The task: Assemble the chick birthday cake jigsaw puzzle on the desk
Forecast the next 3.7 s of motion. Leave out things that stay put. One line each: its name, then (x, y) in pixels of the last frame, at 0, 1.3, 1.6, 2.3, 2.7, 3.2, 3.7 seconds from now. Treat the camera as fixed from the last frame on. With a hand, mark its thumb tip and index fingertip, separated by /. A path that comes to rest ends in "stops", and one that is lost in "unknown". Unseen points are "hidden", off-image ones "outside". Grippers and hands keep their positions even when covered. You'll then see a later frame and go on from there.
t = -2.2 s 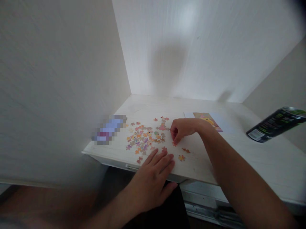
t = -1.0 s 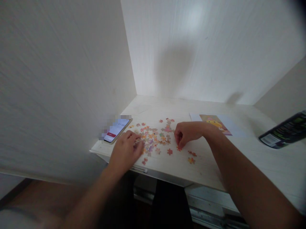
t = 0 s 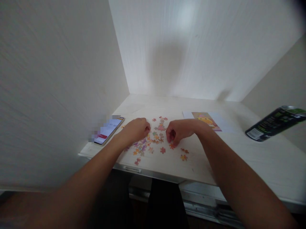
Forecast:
pink puzzle piece: (163, 150) (171, 148) stops
left hand: (148, 130)/(150, 132) (170, 150)/(175, 152) (170, 149)/(175, 151) (173, 153)/(174, 153) (174, 152)/(175, 153) (173, 151)/(176, 154) (172, 151)/(173, 153)

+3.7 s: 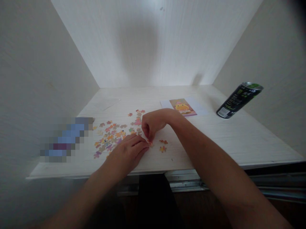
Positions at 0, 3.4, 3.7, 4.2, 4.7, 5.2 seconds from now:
orange-pink puzzle piece: (151, 144) (149, 148) (150, 148) (147, 149) (147, 149) (147, 152)
pale pink and green puzzle piece: (112, 162) (112, 162) (129, 156) (140, 153) (141, 150) (142, 152)
left hand: (147, 148)/(150, 149) (96, 168)/(95, 166) (133, 155)/(134, 151) (140, 153)/(145, 150) (139, 154)/(143, 151) (139, 155)/(145, 155)
right hand: (153, 143)/(148, 139) (143, 142)/(143, 139) (150, 148)/(149, 141) (147, 151)/(147, 142) (149, 150)/(147, 141) (147, 153)/(145, 143)

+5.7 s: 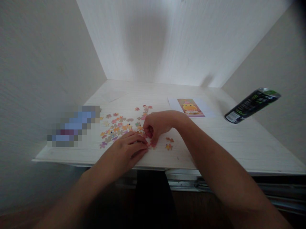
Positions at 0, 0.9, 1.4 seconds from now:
orange-pink puzzle piece: (153, 147) (152, 145) (147, 148)
left hand: (145, 151)/(150, 152) (114, 154)/(115, 149) (86, 192)/(87, 187)
right hand: (154, 149)/(150, 138) (153, 142)/(149, 138) (149, 148)/(148, 143)

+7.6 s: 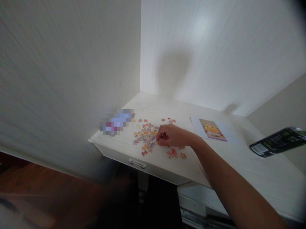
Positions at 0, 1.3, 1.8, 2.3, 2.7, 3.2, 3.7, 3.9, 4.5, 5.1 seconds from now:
red-pink puzzle piece: hidden hidden (159, 136) (166, 141) (167, 144) (167, 144) (171, 147) (176, 147) (178, 150) (177, 153)
right hand: (161, 143)/(158, 142) (163, 146)/(160, 145) (165, 136)/(159, 137) (170, 143)/(166, 142) (170, 143)/(166, 142) (169, 143)/(165, 142) (176, 145)/(172, 146) (182, 147)/(176, 148) (183, 150)/(178, 150) (179, 155)/(177, 150)

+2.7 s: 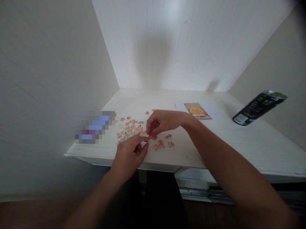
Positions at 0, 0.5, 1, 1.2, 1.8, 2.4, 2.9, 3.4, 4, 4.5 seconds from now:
red-pink puzzle piece: (150, 138) (149, 138) (156, 140) (160, 139) (163, 141) (163, 144) (163, 143) (164, 144) (161, 145) (161, 145)
left hand: (147, 144)/(149, 142) (148, 145)/(146, 142) (155, 158)/(158, 151) (158, 163)/(162, 149) (160, 163)/(159, 147) (160, 163)/(159, 148) (160, 163)/(159, 147) (160, 163)/(159, 148) (158, 163)/(158, 150) (107, 165)/(110, 162)
right hand: (153, 136)/(149, 136) (152, 137)/(148, 137) (160, 137)/(157, 138) (166, 137)/(161, 139) (168, 140)/(164, 141) (165, 146)/(163, 141) (164, 144)/(163, 141) (165, 145)/(168, 142) (159, 127)/(165, 127) (149, 116)/(152, 116)

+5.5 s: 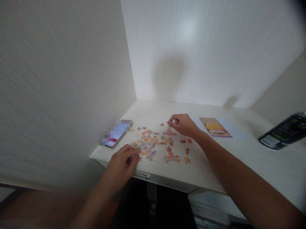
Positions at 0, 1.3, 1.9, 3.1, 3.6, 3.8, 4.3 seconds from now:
peach puzzle piece: hidden (158, 142) (159, 141) (172, 149) (172, 152) (172, 152) (172, 149)
left hand: (138, 155)/(143, 153) (141, 143)/(143, 141) (149, 151)/(151, 149) (175, 177)/(174, 161) stops
right hand: (170, 122)/(170, 124) (160, 142)/(160, 141) (163, 143)/(159, 143) (177, 151)/(171, 148) (176, 151)/(173, 152) (176, 152)/(173, 154) (176, 154)/(176, 152)

